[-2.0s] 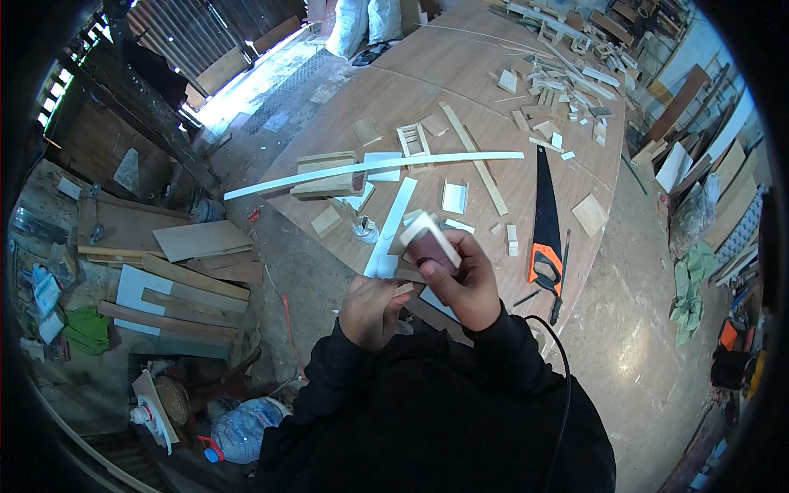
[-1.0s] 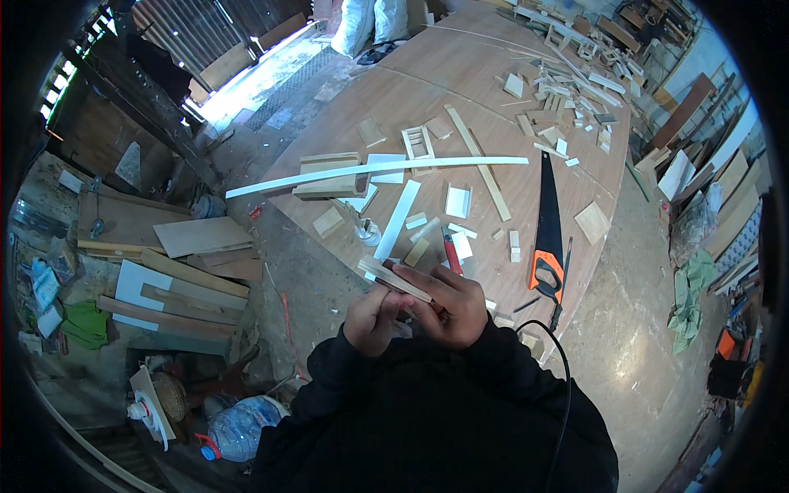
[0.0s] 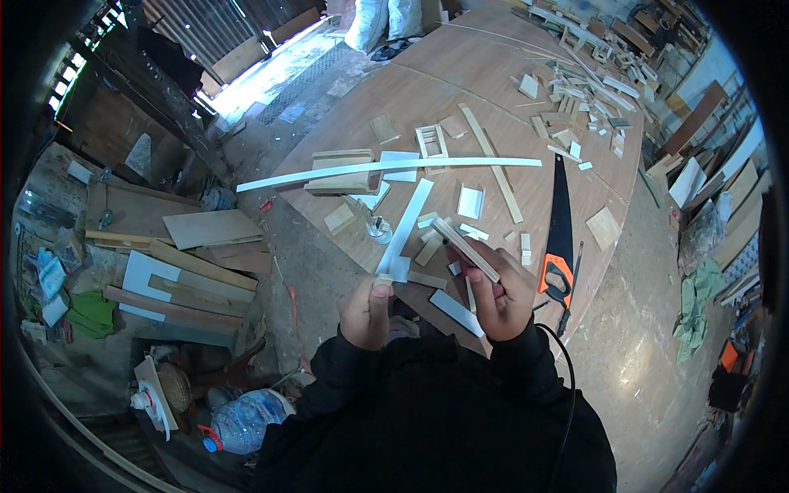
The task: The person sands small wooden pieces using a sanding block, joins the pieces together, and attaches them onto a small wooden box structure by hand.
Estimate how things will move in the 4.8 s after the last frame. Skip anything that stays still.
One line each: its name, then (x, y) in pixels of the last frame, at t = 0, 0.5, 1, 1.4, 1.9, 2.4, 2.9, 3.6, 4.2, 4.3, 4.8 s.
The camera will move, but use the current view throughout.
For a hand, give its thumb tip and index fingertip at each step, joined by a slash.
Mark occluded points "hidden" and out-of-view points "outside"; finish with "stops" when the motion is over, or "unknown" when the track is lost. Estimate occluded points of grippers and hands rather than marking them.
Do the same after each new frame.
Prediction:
wooden sanding block with reddish sandpaper: (465, 249) (393, 266) (380, 249) (427, 239) (415, 211) (392, 258) (494, 283) (461, 282) (433, 283) (441, 289) (446, 349)
small rectangular wooden piece: (383, 280) (379, 271) (374, 262) (370, 255) (378, 246) (395, 257) (412, 267) (432, 270) (416, 276) (415, 293) (435, 334)
left hand: (378, 284)/(388, 292) (399, 284)/(398, 286) (389, 269)/(392, 266) (364, 260)/(376, 263) (367, 233)/(369, 265) (391, 247)/(368, 276) (406, 253)/(401, 287) (421, 276)/(436, 272) (415, 292)/(405, 288) (412, 296)/(403, 295) (429, 341)/(419, 345)
right hand: (473, 270)/(472, 240) (419, 295)/(406, 255) (405, 281)/(396, 241) (450, 269)/(448, 230) (419, 258)/(419, 216) (409, 300)/(388, 266) (473, 315)/(509, 291) (443, 305)/(485, 291) (416, 301)/(439, 282) (423, 305)/(439, 289) (428, 366)/(447, 347)

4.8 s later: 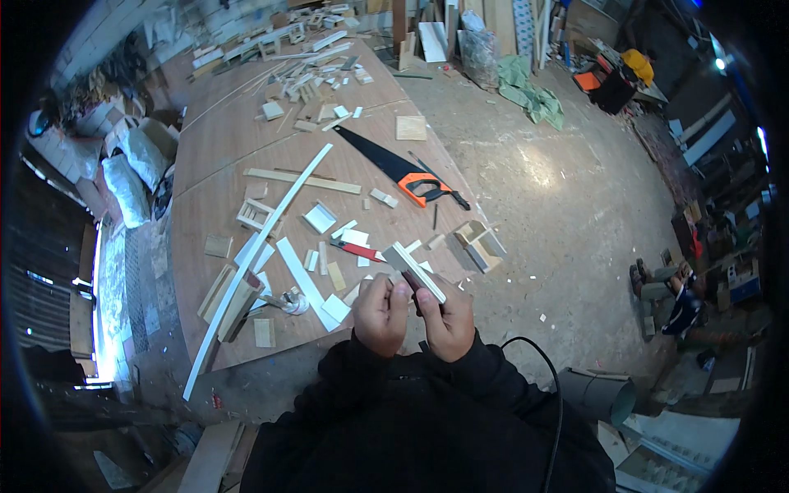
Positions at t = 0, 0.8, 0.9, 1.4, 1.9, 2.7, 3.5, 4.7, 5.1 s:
wooden sanding block with reddish sandpaper: (414, 274) (566, 344) (542, 355) (560, 334) (552, 324) (555, 316) (555, 332) (547, 342) (593, 329)
small rectangular wooden piece: (397, 280) (536, 359) (514, 369) (515, 356) (512, 351) (498, 334) (507, 332) (521, 362) (532, 350)
left hand: (401, 287)/(400, 299) (530, 350)/(536, 358) (505, 337)/(520, 346) (518, 369)/(517, 359) (515, 366)/(511, 351) (497, 337)/(501, 324) (510, 338)/(505, 326) (514, 358)/(522, 345) (524, 350)/(530, 355)
right hand: (421, 294)/(413, 273) (563, 342)/(584, 320) (543, 359)/(556, 343) (561, 349)/(560, 317) (547, 337)/(557, 313) (561, 331)/(551, 310) (557, 345)/(558, 320) (544, 350)/(561, 336) (579, 341)/(598, 318)

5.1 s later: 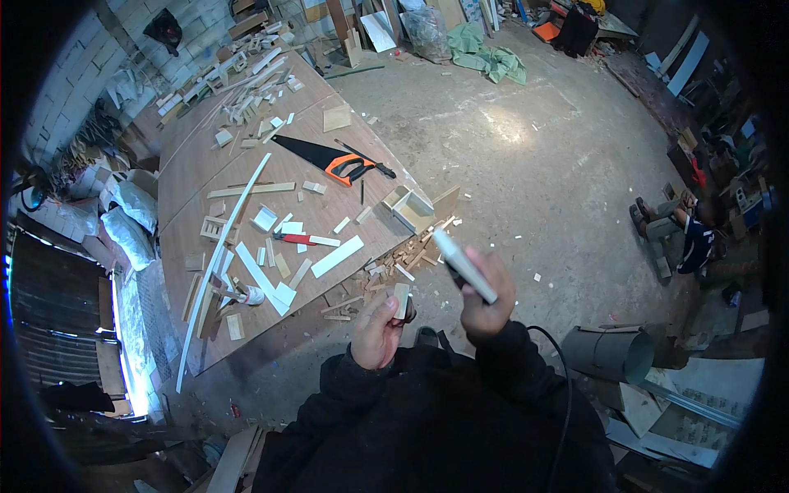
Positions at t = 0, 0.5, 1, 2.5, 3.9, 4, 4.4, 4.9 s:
wooden sanding block with reddish sandpaper: (465, 266) (400, 226) (314, 208) (303, 183) (434, 262) (430, 282) (393, 297) (337, 262)
small rectangular wooden piece: (402, 301) (355, 266) hidden (287, 219) (300, 293) (307, 309) (292, 341) (256, 301)
left hand: (387, 301)/(405, 307) (350, 268)/(364, 273) (309, 233)/(312, 214) (296, 211)/(298, 214) (290, 293)/(298, 292) (303, 310)/(306, 313) (288, 342)/(292, 343) (260, 295)/(264, 296)
right hand: (452, 284)/(464, 250) (403, 240)/(403, 209) (330, 226)/(318, 190) (303, 206)/(306, 176) (445, 278)/(441, 270) (440, 290)/(439, 289) (399, 296)/(395, 292) (345, 259)/(344, 256)

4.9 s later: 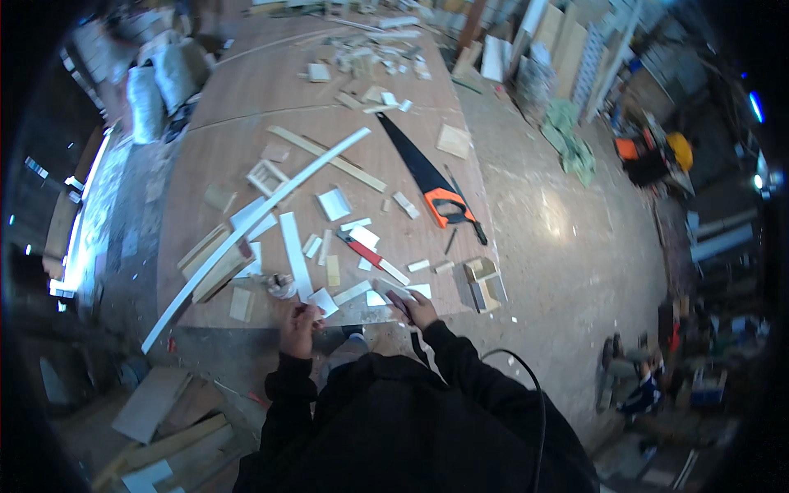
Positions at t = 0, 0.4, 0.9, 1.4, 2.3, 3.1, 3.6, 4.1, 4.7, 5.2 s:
wooden sanding block with reddish sandpaper: (393, 296) (366, 273) stops
small rectangular wooden piece: (302, 311) (318, 285) (341, 260) (404, 266) (460, 252) (466, 259) stops
left hand: (312, 308)/(312, 308) (316, 287)/(316, 281) (340, 257)/(343, 256) (398, 259)/(405, 260) (457, 248)/(456, 248) (460, 261)/(458, 259) (463, 265)/(461, 262) (461, 266)/(460, 263) (460, 266)/(460, 263) (462, 253)/(457, 265)
right hand: (405, 299)/(400, 291) (368, 268)/(369, 268) (381, 259)/(386, 248) (417, 273)/(415, 256) (497, 249)/(495, 246) (475, 254)/(473, 251) (476, 259)/(473, 257) (480, 258)/(476, 256) stops

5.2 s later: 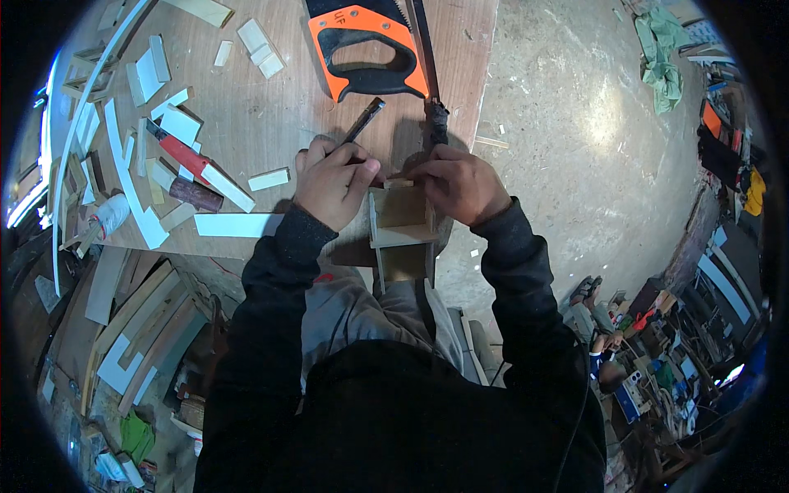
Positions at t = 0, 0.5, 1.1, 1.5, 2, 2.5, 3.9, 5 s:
small rectangular wooden piece: (398, 182) (398, 183) (398, 184) (397, 181) (398, 169) (395, 212) (105, 294) (86, 297)
left hand: (377, 168)/(370, 180) (381, 169)/(372, 180) (382, 173)/(371, 177) (374, 183)/(371, 174) (377, 172)/(373, 162) (369, 209)/(374, 205) (105, 306)/(109, 290) (86, 304)/(86, 293)
right hand: (433, 184)/(419, 175) (434, 183)/(419, 174) (434, 181)/(420, 174) (418, 173)/(414, 160) (415, 158)/(417, 147) (422, 218)/(420, 199) (87, 214)/(88, 204) (90, 208)/(89, 195)

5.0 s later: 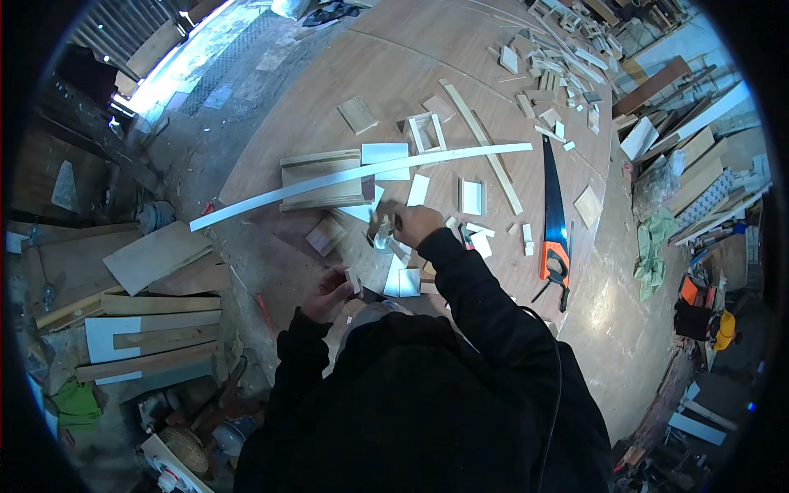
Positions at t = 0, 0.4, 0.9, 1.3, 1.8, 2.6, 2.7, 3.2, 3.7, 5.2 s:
small rectangular wooden piece: (354, 281) (377, 279) (510, 322) (560, 401) (565, 416) (571, 423) (570, 421) (574, 414) (577, 416) (582, 417)
thin glue applicator stick: (388, 227) (455, 231) (543, 351) (556, 412) (566, 429) (569, 428) (571, 429) (569, 433) (574, 434) hidden
left hand: (348, 286)/(353, 279) (374, 286)/(382, 273) (504, 324)/(510, 314) (556, 405)/(559, 398) (565, 423)/(573, 396) (572, 428)/(580, 403) (569, 427)/(579, 403) (571, 422)/(580, 394) (576, 422)/(585, 397) (578, 421)/(594, 399)
right hand: (395, 229)/(400, 221) (477, 240)/(475, 230) (539, 354)/(539, 346) (552, 419)/(556, 412) (560, 438)/(565, 434) (558, 435)/(565, 435) (559, 435)/(567, 435) (556, 437)/(566, 439) (564, 438)/(573, 440) unknown

